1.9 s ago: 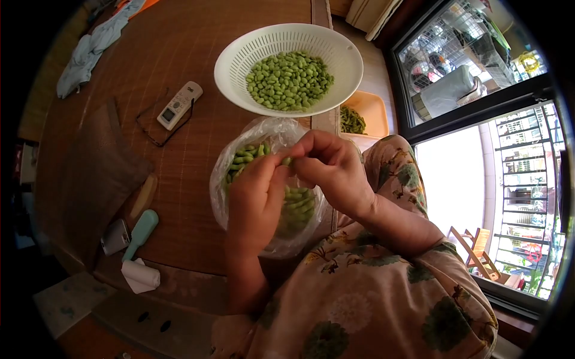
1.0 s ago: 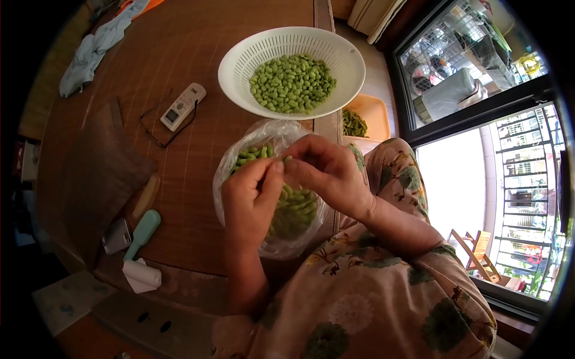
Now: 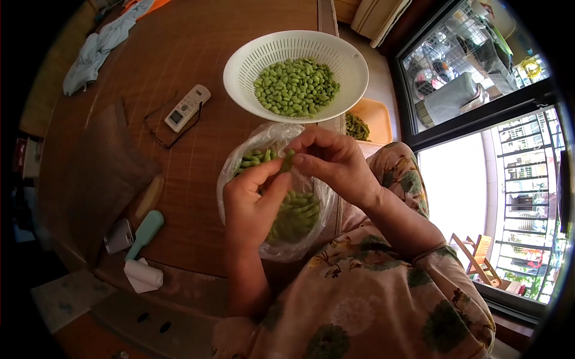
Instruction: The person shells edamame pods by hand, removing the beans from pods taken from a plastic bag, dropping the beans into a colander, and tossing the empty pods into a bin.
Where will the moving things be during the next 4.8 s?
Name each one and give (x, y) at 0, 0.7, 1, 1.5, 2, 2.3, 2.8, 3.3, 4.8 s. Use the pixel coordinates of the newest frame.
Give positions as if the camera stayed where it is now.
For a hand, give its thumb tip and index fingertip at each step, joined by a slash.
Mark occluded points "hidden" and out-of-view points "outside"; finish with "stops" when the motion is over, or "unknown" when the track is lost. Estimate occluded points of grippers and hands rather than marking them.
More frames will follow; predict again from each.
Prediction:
left hand: (287, 176)/(284, 161) (268, 161)/(271, 147) (248, 158)/(253, 150) (246, 159)/(254, 153) (252, 161)/(260, 155) (253, 162)/(260, 155) (294, 181)/(300, 172) (295, 184)/(293, 171) (295, 172)/(293, 172)
right hand: (298, 160)/(292, 150) (388, 112)/(385, 105) (323, 156)/(316, 153) (307, 194)/(298, 185) (298, 198)/(289, 187) (304, 185)/(295, 177) (319, 173)/(307, 164) (305, 171)/(297, 164) (307, 169)/(296, 162)

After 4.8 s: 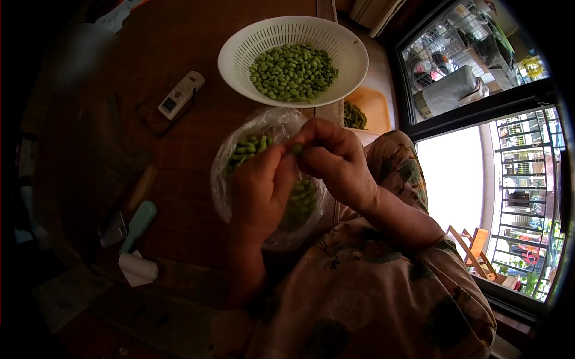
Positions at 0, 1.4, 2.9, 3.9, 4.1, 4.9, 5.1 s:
green edamame pod: (296, 149) (274, 136) (277, 141) (276, 146) (276, 146) (296, 147) (339, 142)
left hand: (292, 157)/(290, 157) (275, 150)/(278, 143) (260, 142)/(280, 146) (268, 148)/(277, 165) (269, 147)/(278, 164) (296, 161)/(295, 155) (284, 156)/(282, 139)
right hand: (305, 154)/(294, 146) (332, 85)/(320, 63) (288, 141)/(277, 140) (282, 159)/(286, 142) (286, 157)/(288, 143) (307, 153)/(299, 140) (351, 135)/(344, 126)

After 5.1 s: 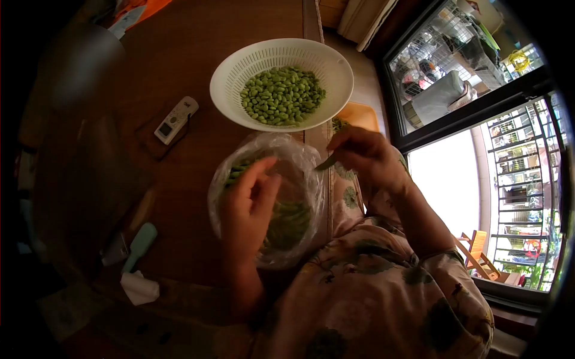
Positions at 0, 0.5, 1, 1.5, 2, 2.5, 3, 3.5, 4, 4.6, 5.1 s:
green edamame pod: hidden hidden hidden (290, 183) (287, 178) (285, 178) (286, 176) (285, 173) (278, 177) (276, 174) (277, 172)
left hand: (275, 180)/(273, 164) (246, 171)/(255, 166) (244, 170)/(256, 173) (275, 183)/(274, 169) (283, 193)/(281, 183) (285, 189)/(282, 182) (284, 187)/(282, 182) (281, 179)/(285, 174) (265, 174)/(279, 190) (267, 175)/(278, 181) (265, 172)/(276, 187)
right hand: (337, 157)/(330, 148) (350, 134)/(345, 128) (302, 201)/(289, 192) (302, 190)/(299, 186) (302, 178)/(289, 171) (294, 181)/(285, 177) (296, 183)/(289, 178) (295, 177)/(285, 173) (290, 179)/(281, 174) (280, 184)/(276, 171) (276, 186)/(275, 176)

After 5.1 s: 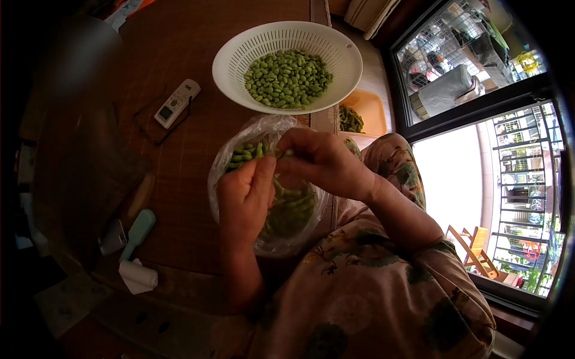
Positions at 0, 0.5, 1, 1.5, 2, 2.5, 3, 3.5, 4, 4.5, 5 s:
green edamame pod: (281, 155) (283, 160) (293, 160) (368, 104) hidden hidden hidden hidden hidden hidden hidden
green edamame pod: hidden hidden hidden hidden hidden hidden (296, 169) (288, 163) (288, 164) (290, 158) (288, 157)
left hand: (269, 155)/(280, 171) (278, 161)/(286, 170) (289, 167)/(290, 172) (289, 167)/(292, 165) (239, 151)/(257, 155) (223, 151)/(245, 152) (290, 174)/(288, 154) (285, 179)/(283, 166) (286, 181)/(282, 168) (289, 171)/(287, 164) (288, 167)/(283, 164)
right hand: (280, 170)/(280, 160) (317, 89)/(307, 75) (307, 165)/(293, 153) (384, 106)/(379, 98) (312, 163)/(309, 161) (297, 191)/(285, 180) (305, 158)/(297, 161) (300, 165)/(289, 159) stops

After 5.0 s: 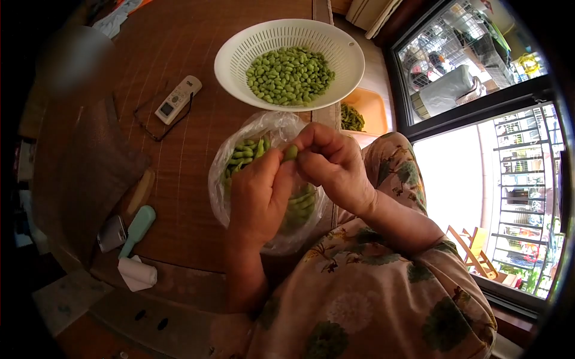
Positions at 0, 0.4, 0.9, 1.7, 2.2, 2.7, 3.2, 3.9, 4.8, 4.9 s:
green edamame pod: (290, 153) (285, 152) (283, 161) (280, 155) (277, 154) (272, 139) (284, 135) (291, 137) (286, 140) (284, 139)
left hand: (290, 163)/(285, 160) (277, 154)/(288, 163) (272, 155)/(291, 174) (270, 150)/(281, 171) (267, 152)/(283, 167) (273, 157)/(281, 146) (272, 152)/(287, 157) (285, 162)/(281, 150) (264, 154)/(284, 169) (265, 154)/(286, 165)
right hand: (300, 158)/(294, 157) (300, 156)/(293, 154) (300, 152)/(291, 149) (281, 164)/(271, 150) (305, 119)/(295, 102) (307, 120)/(296, 109) (286, 142)/(275, 150) (291, 152)/(278, 142) (289, 148)/(272, 135) (291, 147)/(274, 129)

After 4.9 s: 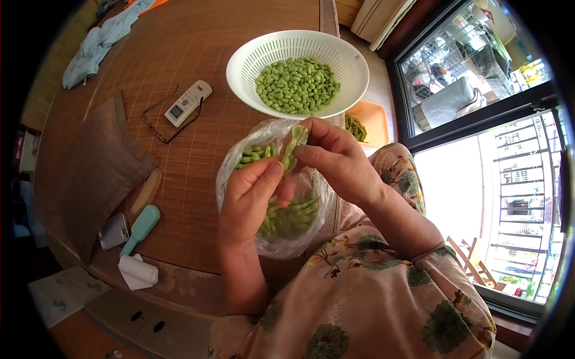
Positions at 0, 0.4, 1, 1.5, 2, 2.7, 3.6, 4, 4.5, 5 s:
green edamame pod: (294, 145) (288, 139) (284, 160) (293, 144) (308, 158) hidden hidden hidden hidden hidden
left hand: (276, 158)/(295, 170) (280, 160)/(291, 164) (277, 160)/(278, 174) (287, 164)/(290, 170) (304, 180)/(298, 177) (260, 153)/(267, 150) (246, 151)/(256, 146) (287, 164)/(282, 152) (292, 171)/(291, 161) (288, 170)/(285, 160)
right hand: (300, 153)/(285, 136) (301, 162)/(299, 150) (287, 170)/(289, 155) (309, 145)/(314, 131) (330, 136)/(323, 124) (372, 129)/(371, 121) (291, 162)/(284, 149) (298, 169)/(297, 162) (309, 150)/(297, 139) (302, 161)/(290, 153)

